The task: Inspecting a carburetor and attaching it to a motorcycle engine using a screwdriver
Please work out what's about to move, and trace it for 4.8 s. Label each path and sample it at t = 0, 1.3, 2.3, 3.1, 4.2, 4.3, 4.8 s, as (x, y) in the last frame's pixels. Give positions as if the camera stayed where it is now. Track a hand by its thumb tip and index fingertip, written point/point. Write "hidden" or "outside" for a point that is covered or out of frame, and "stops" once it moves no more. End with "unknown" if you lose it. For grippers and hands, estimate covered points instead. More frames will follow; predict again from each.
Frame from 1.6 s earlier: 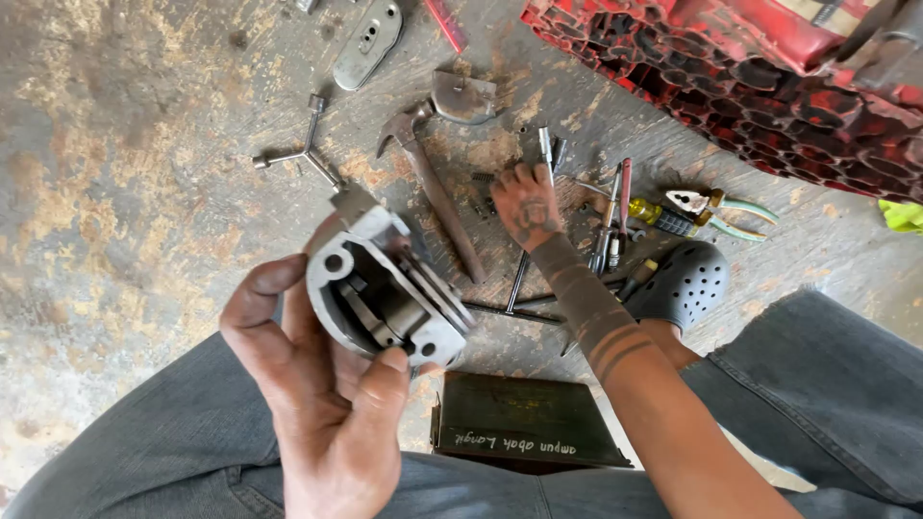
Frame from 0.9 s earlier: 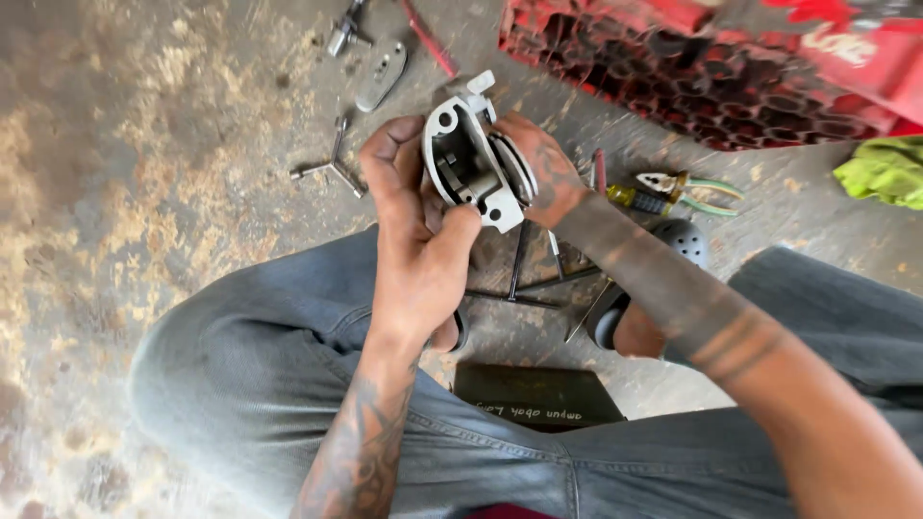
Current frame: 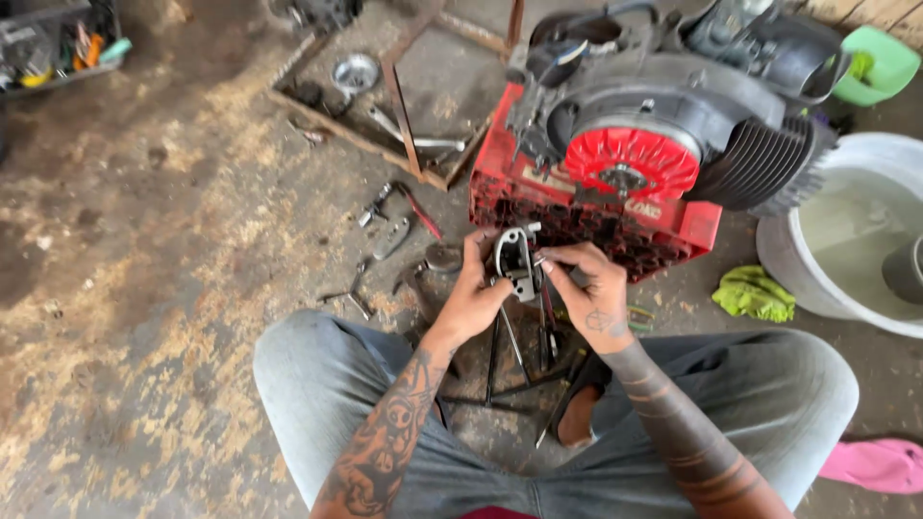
silver cast-metal housing with pulley: (516, 262) (508, 231) (511, 232) (507, 227) stops
left hand: (504, 287)/(501, 234) (502, 264)/(491, 214) (505, 268)/(495, 220) (500, 269)/(486, 216) (509, 268)/(489, 217) (510, 270)/(490, 218) (519, 266)/(487, 214)
right hand: (547, 264)/(545, 255) (526, 246)/(515, 242) (521, 256)/(513, 259) (522, 249)/(515, 246) (521, 248)/(520, 242) stops

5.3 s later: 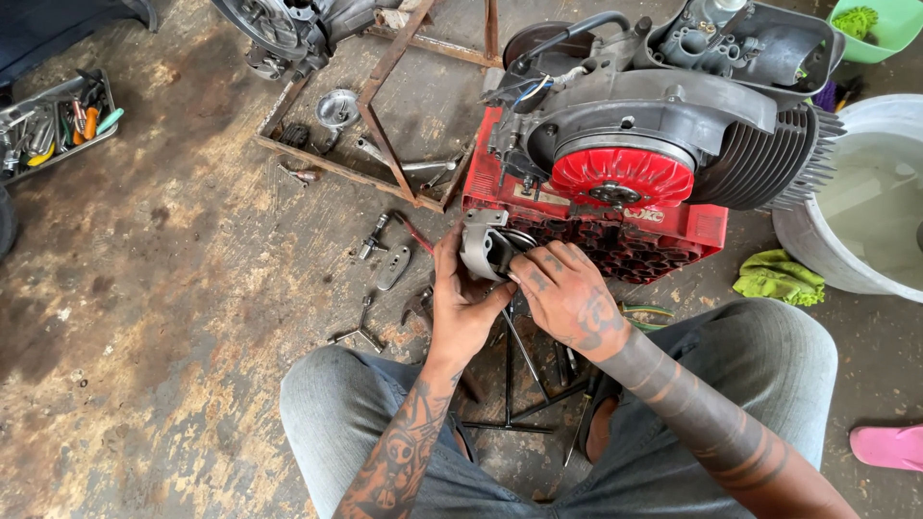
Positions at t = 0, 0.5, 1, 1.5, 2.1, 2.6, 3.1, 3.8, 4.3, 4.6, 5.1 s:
silver cast-metal housing with pulley: (489, 247) (486, 260) (491, 267) (496, 275) (511, 284) (513, 301) (510, 297) (510, 296) (513, 294) (517, 296) (525, 304)
small steel pin: hidden (509, 277) (515, 278) (542, 284) (584, 293) (548, 343) (549, 335) (548, 327) stops
left hand: (521, 287)/(464, 221) (527, 295)/(457, 235) (526, 293)/(461, 241) (522, 296)/(466, 241) (536, 333)/(473, 247) (537, 356)/(478, 262) (537, 348)/(475, 257) (535, 347)/(474, 254) (538, 344)/(477, 255) (541, 347)/(481, 258) (541, 340)/(496, 262)
right hand: (511, 268)/(513, 264) (520, 272)/(520, 281) (524, 272)/(523, 284) (528, 276)/(530, 288) (602, 298)/(592, 289) (560, 356)/(570, 333) (568, 349)/(558, 330) (566, 337)/(570, 313) (563, 332)/(571, 317) (562, 335)/(573, 318) (565, 346)/(560, 322)

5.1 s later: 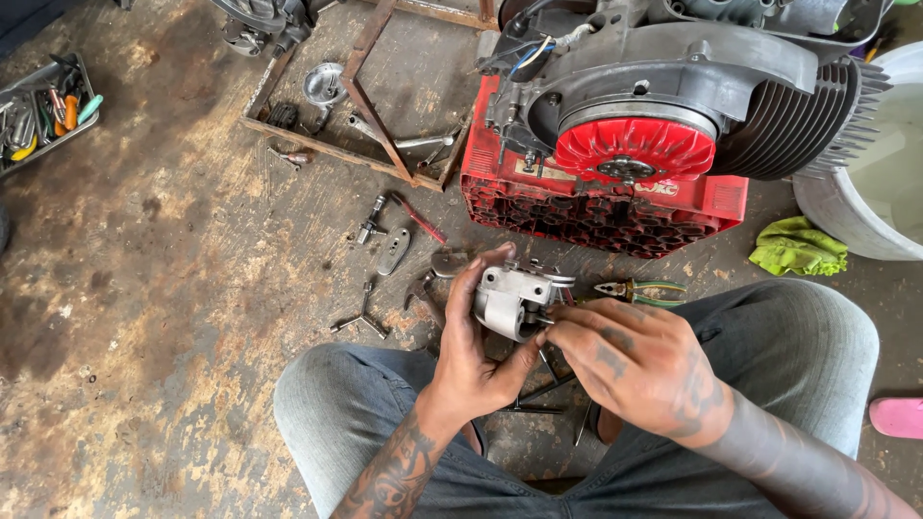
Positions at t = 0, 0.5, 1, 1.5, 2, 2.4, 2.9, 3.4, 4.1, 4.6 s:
silver cast-metal housing with pulley: (516, 301) (504, 296) (499, 293) (505, 286) (519, 305) (520, 317) (526, 327) (528, 328) (520, 306) (522, 315)
small steel pin: (544, 320) (532, 319) (524, 314) hidden hidden hidden hidden hidden hidden hidden
left hand: (537, 336)/(482, 260) (535, 323)/(461, 256) (529, 320)/(457, 256) (523, 333)/(456, 241) (533, 388)/(480, 250) (532, 385)/(490, 259) (531, 399)/(507, 257) (539, 386)/(512, 262) (528, 364)/(490, 249) (525, 360)/(499, 253)
right hand: (562, 344)/(555, 321) (555, 326)/(546, 320) (535, 325)/(543, 318) (558, 343)/(556, 308) (567, 351)/(549, 287) (574, 377)/(551, 314) (571, 396)/(550, 303) (577, 394)/(562, 311) (575, 349)/(558, 298) (577, 369)/(563, 318)

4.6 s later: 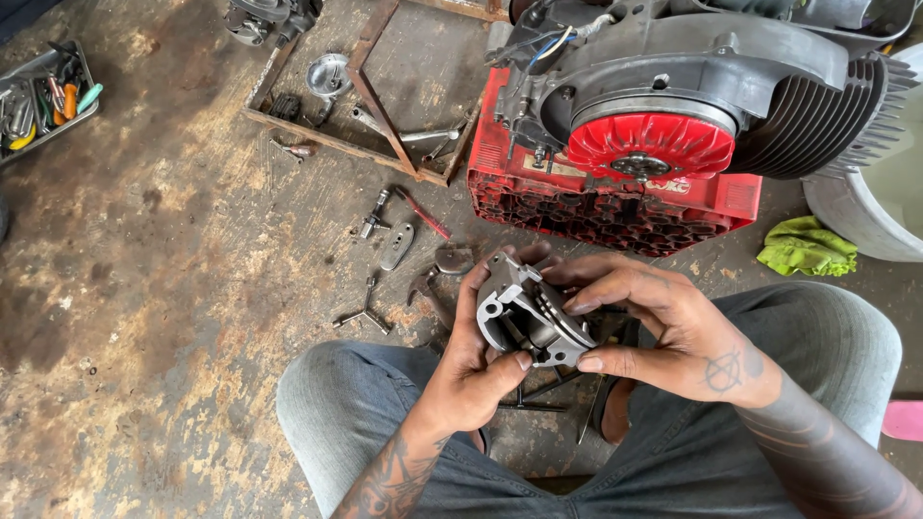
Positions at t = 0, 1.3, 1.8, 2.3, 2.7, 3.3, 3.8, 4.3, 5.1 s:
silver cast-metal housing with pulley: (531, 313) (540, 315) (545, 316) (547, 316) (546, 314) stops
left hand: (533, 359)/(507, 249) (539, 365)/(515, 254) (539, 371)/(516, 254) (544, 371)/(522, 255) (536, 383)/(515, 253) (560, 380)/(523, 253) (560, 375)/(524, 252) (529, 348)/(517, 253) (529, 353)/(511, 254)
right hand: (586, 368)/(573, 317) (586, 373)/(572, 303) (595, 372)/(579, 295) (594, 366)/(586, 291) (596, 362)/(587, 292) (597, 374)/(591, 292) (596, 373)/(590, 294) (607, 336)/(587, 283) (594, 352)/(594, 267)

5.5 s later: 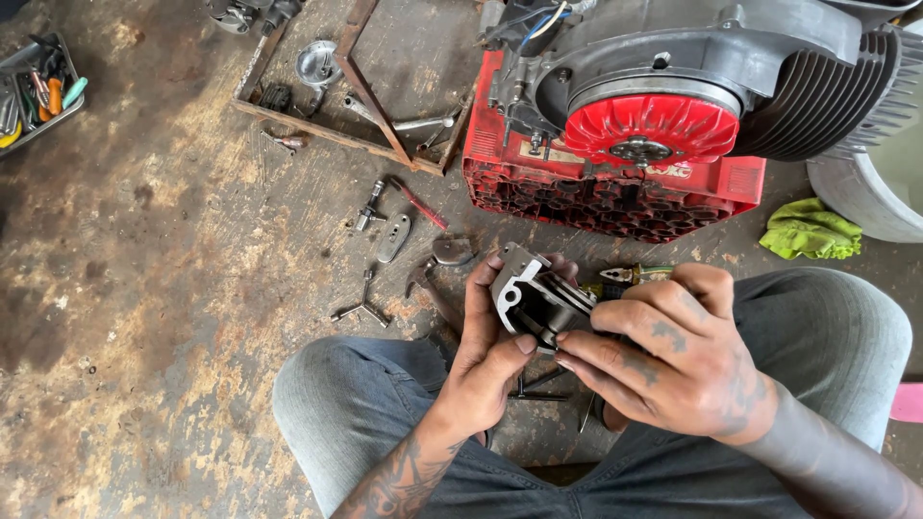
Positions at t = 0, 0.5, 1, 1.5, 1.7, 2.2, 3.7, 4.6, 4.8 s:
silver cast-metal housing with pulley: (539, 300) (537, 310) (518, 309) (525, 311) (532, 320) (573, 338) (525, 362) (532, 346) (530, 342)
small steel pin: hidden (647, 322) (634, 318) (601, 356) (605, 366) (651, 299) (563, 405) (520, 366) (520, 362)
left hand: (532, 349)/(505, 250) (527, 362)/(497, 255) (510, 365)/(472, 255) (519, 364)/(476, 257) (530, 365)/(489, 258) (574, 409)/(531, 276) (498, 310)/(542, 307) (525, 297)/(556, 305) (523, 293)/(551, 300)
right hand: (574, 350)/(566, 333) (656, 321)/(665, 309) (649, 319)/(652, 310) (614, 352)/(610, 343) (621, 360)/(613, 349) (669, 290)/(652, 281) (572, 394)/(580, 391) (541, 368)/(530, 364) (535, 360)/(529, 358)

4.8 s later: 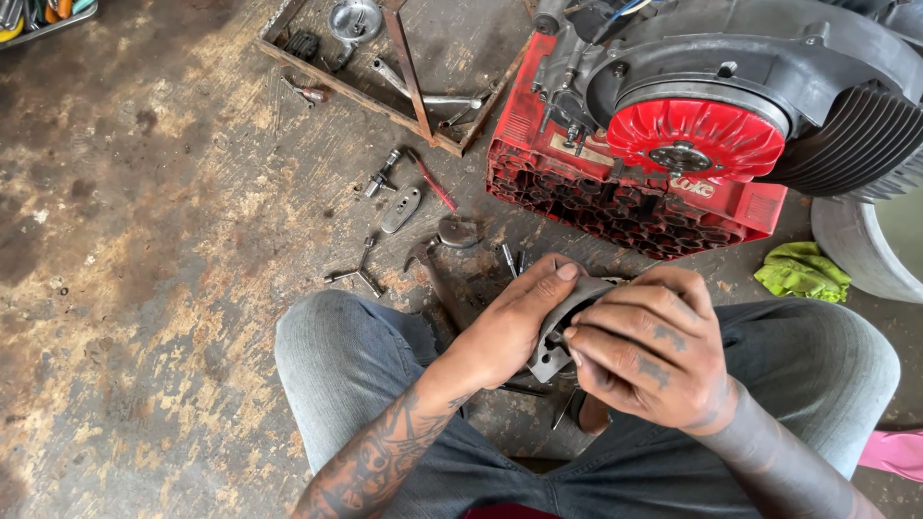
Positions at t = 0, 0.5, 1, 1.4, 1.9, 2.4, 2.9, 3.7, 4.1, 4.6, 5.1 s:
silver cast-metal housing with pulley: (562, 323) (565, 288) (563, 282) (562, 281) (562, 279) (556, 280) (531, 278) (556, 276) (550, 284) (558, 291) (576, 295)
small steel pin: (558, 337) (556, 310) (557, 314) (556, 318) hidden hidden hidden hidden hidden hidden hidden
left hand: (565, 273)/(589, 286) (534, 254)/(548, 247) (532, 260)/(541, 241) (526, 261)/(541, 244) (528, 267)/(538, 247) (508, 261)/(534, 249) (491, 268)/(520, 225) (528, 296)/(526, 226) (511, 290)/(531, 230) (553, 346)/(531, 239) (565, 349)/(535, 246)
right hand: (573, 339)/(570, 334) (571, 318)/(571, 304) (568, 321)/(573, 307) (570, 328)/(568, 314) (572, 328)/(568, 316) (557, 335)/(551, 314) (549, 350)/(563, 254) (593, 330)/(588, 278) (586, 349)/(628, 281) (593, 356)/(619, 249) (613, 369)/(651, 257)

